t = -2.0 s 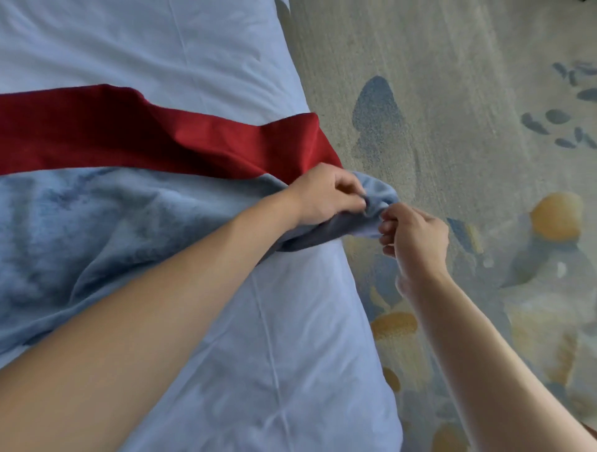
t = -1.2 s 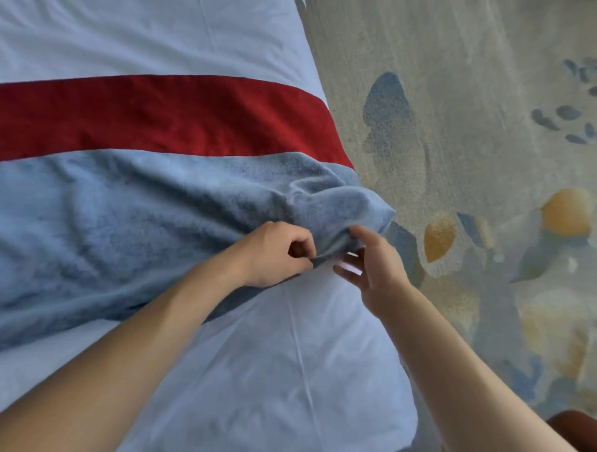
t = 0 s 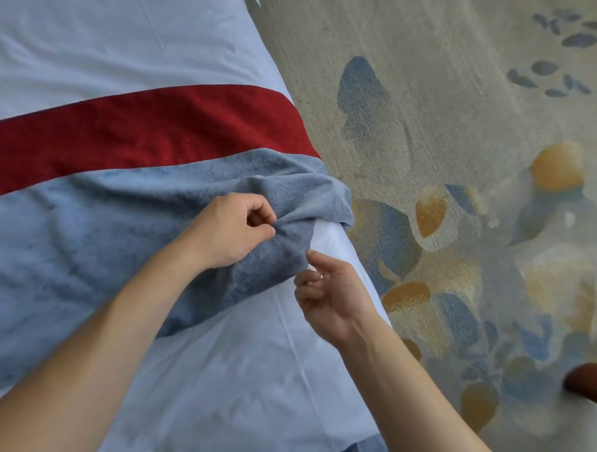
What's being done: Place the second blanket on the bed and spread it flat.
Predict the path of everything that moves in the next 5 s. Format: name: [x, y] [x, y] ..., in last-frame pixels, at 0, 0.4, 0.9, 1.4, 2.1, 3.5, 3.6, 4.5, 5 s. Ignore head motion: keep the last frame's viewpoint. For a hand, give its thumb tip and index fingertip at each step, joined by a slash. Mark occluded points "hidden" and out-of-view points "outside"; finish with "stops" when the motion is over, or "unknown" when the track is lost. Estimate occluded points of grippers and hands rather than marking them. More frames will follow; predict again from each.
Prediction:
blue blanket with red stripe: [131, 214] [172, 211] [205, 179] [204, 177] [251, 184] [64, 188] [70, 186] outside outside
left hand: [274, 230]/[273, 228] [364, 224]/[360, 212] [363, 178]/[357, 177] [360, 175]/[354, 175] [398, 222]/[385, 223] [191, 85]/[197, 87] [188, 81]/[197, 86] [83, 293]/[72, 292] [32, 385]/[38, 367]
right hand: [299, 259]/[309, 260] [300, 287]/[298, 273] [336, 234]/[330, 234] [382, 220]/[390, 222] [396, 241]/[401, 236] [257, 90]/[252, 74] [260, 92]/[255, 82] [94, 339]/[99, 325] [99, 362]/[91, 372]

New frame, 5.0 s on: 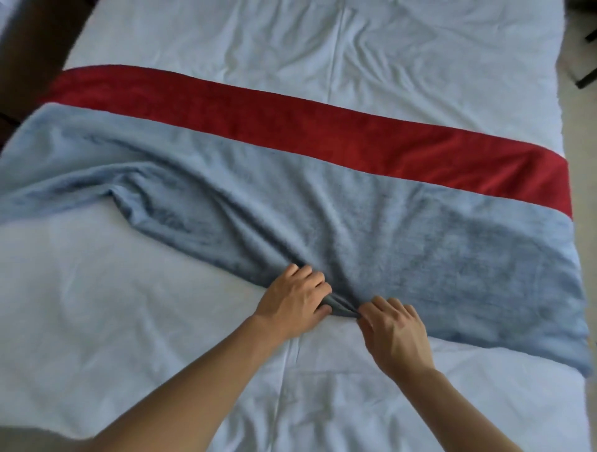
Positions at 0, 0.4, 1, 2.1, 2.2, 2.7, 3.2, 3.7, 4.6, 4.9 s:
blue blanket with red stripe: [298, 200] [279, 190] [217, 164] [281, 209] [281, 209] [281, 209] [194, 197] [71, 127] [124, 182] [129, 181]
left hand: [331, 305]/[326, 293] [199, 282]/[200, 269] [33, 207]/[31, 209] outside outside [6, 114]/[12, 108] [54, 85]/[61, 84] [25, 123]/[29, 120] [41, 262]/[43, 257] [63, 230]/[63, 229]
right hand: [367, 318]/[371, 323] [248, 302]/[245, 299] [156, 231]/[150, 230] [29, 246]/[36, 246] [31, 229]/[34, 229] [46, 109]/[53, 104] [105, 78]/[111, 82] [59, 112]/[60, 108] [78, 270]/[80, 265] [85, 247]/[88, 251]

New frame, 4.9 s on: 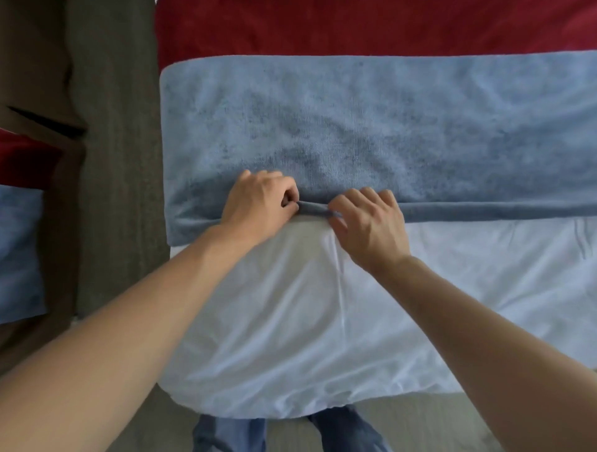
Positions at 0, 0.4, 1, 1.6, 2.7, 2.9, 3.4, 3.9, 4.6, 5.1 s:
blue blanket with red stripe: [410, 107] [409, 119] [346, 132] [267, 138] [452, 120] [462, 120] [464, 117] [459, 100] [480, 101] [509, 110]
left hand: [292, 201]/[292, 200] [297, 227]/[297, 226] [227, 240]/[234, 243] [140, 241]/[142, 248] [268, 251]/[273, 249] [239, 277]/[249, 264] [450, 238]/[455, 234] [506, 200]/[509, 203] [589, 208]/[591, 208] outside
right hand: [338, 211]/[341, 214] [343, 232]/[347, 239] [271, 244]/[269, 247] [169, 244]/[174, 256] [395, 259]/[394, 239] [461, 237]/[453, 236] [560, 236]/[562, 236] [579, 199]/[573, 196] outside outside

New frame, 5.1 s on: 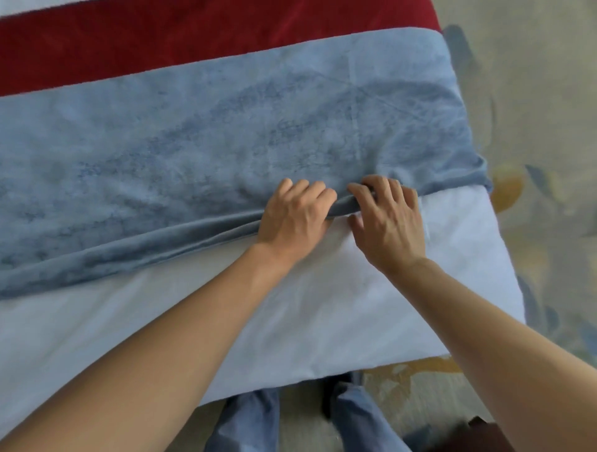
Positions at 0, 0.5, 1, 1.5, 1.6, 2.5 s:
blue blanket with red stripe: [224, 121] [254, 121] [264, 125] [200, 149] stops
left hand: [323, 207]/[320, 210] [452, 186]/[450, 189] [488, 201]/[490, 205] [393, 192]/[384, 160] [341, 194]/[329, 156] [175, 144]/[164, 108]
right hand: [363, 210]/[359, 189] [475, 189]/[470, 175] [506, 208]/[504, 210] [419, 180]/[412, 155] [353, 179]/[344, 154] [179, 125]/[179, 92]

